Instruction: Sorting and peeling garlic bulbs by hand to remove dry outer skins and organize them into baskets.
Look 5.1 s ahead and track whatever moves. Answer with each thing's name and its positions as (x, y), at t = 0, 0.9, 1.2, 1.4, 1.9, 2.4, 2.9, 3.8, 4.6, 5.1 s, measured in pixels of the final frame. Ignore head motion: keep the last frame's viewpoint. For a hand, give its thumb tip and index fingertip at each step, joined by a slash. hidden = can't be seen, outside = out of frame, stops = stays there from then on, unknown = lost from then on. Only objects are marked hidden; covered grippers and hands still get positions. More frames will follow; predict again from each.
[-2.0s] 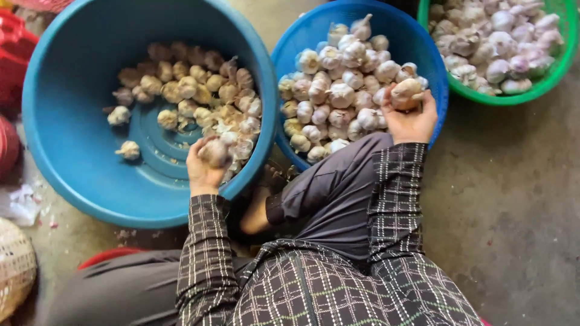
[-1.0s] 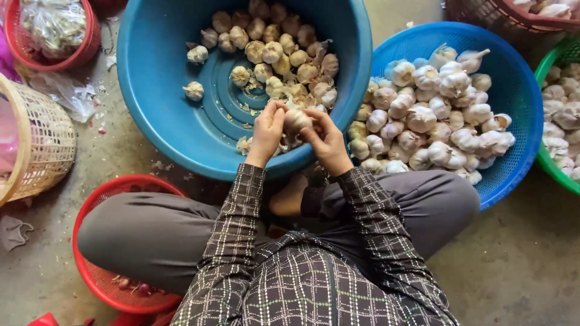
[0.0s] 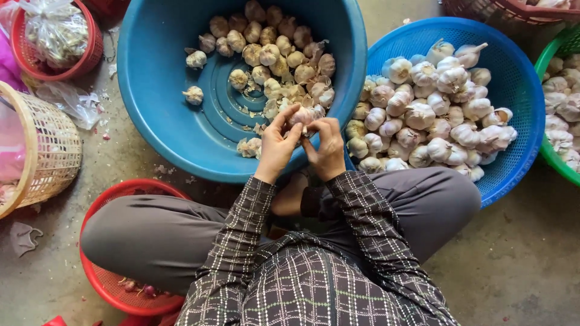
purple-tinged garlic bulb: (302, 120) (307, 130) (315, 137) (311, 136) (301, 137) (306, 149) (293, 134) (383, 118) (421, 137) (421, 137)
left hand: (301, 125)/(298, 104) (305, 125)/(308, 115) (320, 140)/(316, 114) (307, 133)/(318, 118) (296, 148)/(290, 121) (306, 158)/(301, 129) (281, 133)/(283, 119) (276, 147)/(269, 139) (248, 125)/(242, 112) (231, 99)/(226, 78)
right hand: (299, 135)/(307, 123) (313, 126)/(307, 118) (324, 123)/(314, 121) (322, 122)/(309, 121) (308, 127)/(303, 131) (313, 125)/(308, 138) (297, 142)/(294, 122) (356, 117)/(350, 117) (219, 202)/(202, 191) (191, 177)/(197, 174)

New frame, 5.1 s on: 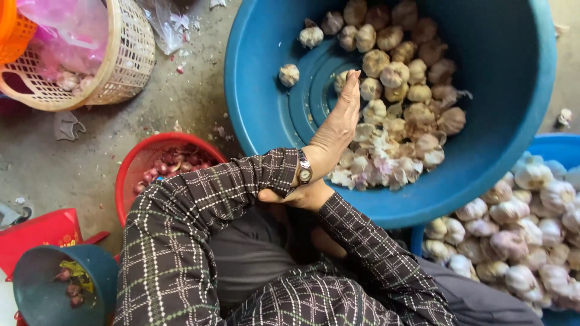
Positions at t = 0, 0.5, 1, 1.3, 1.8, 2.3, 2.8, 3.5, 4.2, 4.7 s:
garlic bulb: (289, 75) (289, 75) (284, 80) (301, 108) (371, 223) (397, 238) (416, 255) (393, 232) (387, 232) (388, 216)
left hand: (343, 118)/(352, 90) (323, 90)/(328, 70) (294, 84)/(293, 80) (305, 111)/(307, 106) (386, 189)/(370, 205) (401, 231)/(391, 212) (416, 261)/(431, 228) (394, 231)/(386, 205) (374, 223)/(386, 202) (375, 209)/(390, 189)
right hand: (265, 194)/(270, 187) (267, 147)/(257, 138) (273, 150)/(264, 116) (270, 171)/(258, 141) (384, 214)/(381, 196) (419, 223)/(402, 204) (426, 212)/(414, 206) (413, 215)/(393, 197) (411, 217)/(401, 214) (387, 215)/(386, 195)

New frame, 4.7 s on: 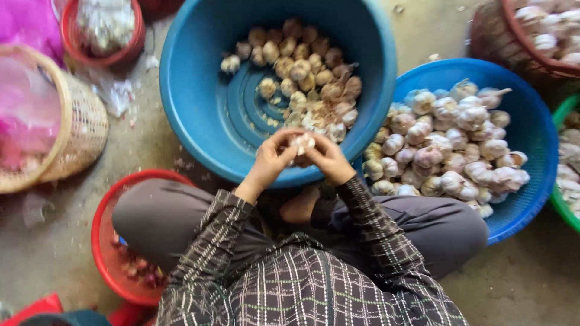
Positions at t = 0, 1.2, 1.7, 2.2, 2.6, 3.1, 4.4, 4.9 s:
white garlic bulb with stem: hidden hidden (259, 119) (253, 145) (246, 139) (258, 141) stops
left hand: (295, 148)/(299, 131) (284, 156)/(279, 144) (283, 124)/(284, 119) (267, 141)/(270, 137) (263, 140)/(265, 132) (259, 149)/(276, 138) (278, 142)/(276, 137) (284, 137)/(280, 129)

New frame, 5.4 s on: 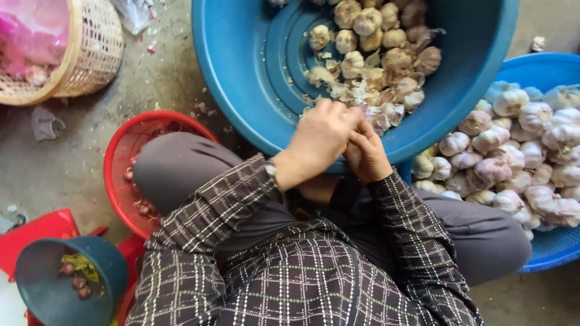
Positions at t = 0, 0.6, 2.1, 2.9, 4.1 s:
white garlic bulb with stem: (324, 122) (342, 133) (345, 114) (345, 117) (341, 110)
left hand: (349, 122)/(355, 110) (353, 101)/(355, 112) (352, 108)/(348, 100) (344, 108)/(335, 100) (337, 110)/(333, 94)
right hand: (350, 134)/(349, 120) (324, 149)/(352, 115) (335, 129)/(357, 117) (336, 129)/(360, 118) (334, 134)/(337, 136)

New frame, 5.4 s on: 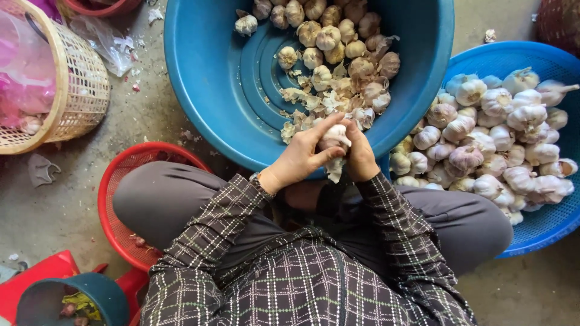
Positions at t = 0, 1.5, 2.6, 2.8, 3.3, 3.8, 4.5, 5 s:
white garlic bulb with stem: (333, 139) (325, 123) (341, 141) (337, 137) (323, 135) (335, 137) (527, 162) hidden
left hand: (345, 155)/(344, 113) (328, 142)/(330, 107) (344, 157)/(346, 110) (340, 151)/(344, 112) (330, 132)/(315, 144) (328, 149)/(323, 153) (310, 145)/(307, 131) (311, 147)/(305, 131)
right hand: (353, 123)/(333, 120) (335, 131)/(335, 119) (350, 117)/(342, 121) (340, 126)/(334, 124) (312, 160)/(323, 114) (318, 166)/(325, 112) (551, 168)/(513, 141) unknown

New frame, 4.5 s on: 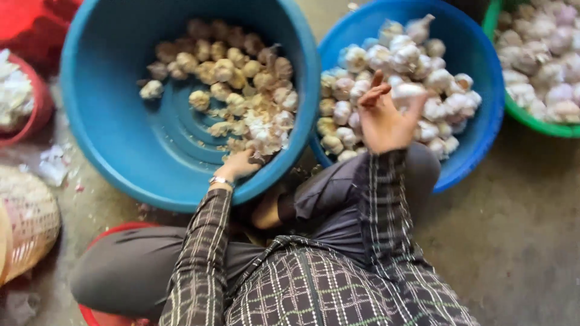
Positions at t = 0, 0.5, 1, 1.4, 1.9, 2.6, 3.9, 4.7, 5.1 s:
garlic bulb: hidden hidden (256, 155) (243, 145) (243, 139) (240, 147) (241, 148) (259, 159) (254, 160)
left hand: (259, 164)/(252, 153) (259, 165)/(249, 154) (258, 165)/(252, 150) (230, 125)/(247, 141) (237, 151)/(232, 128) (250, 155)/(233, 131) (238, 148)/(233, 136) (242, 135)/(248, 135) (228, 145)/(242, 149)

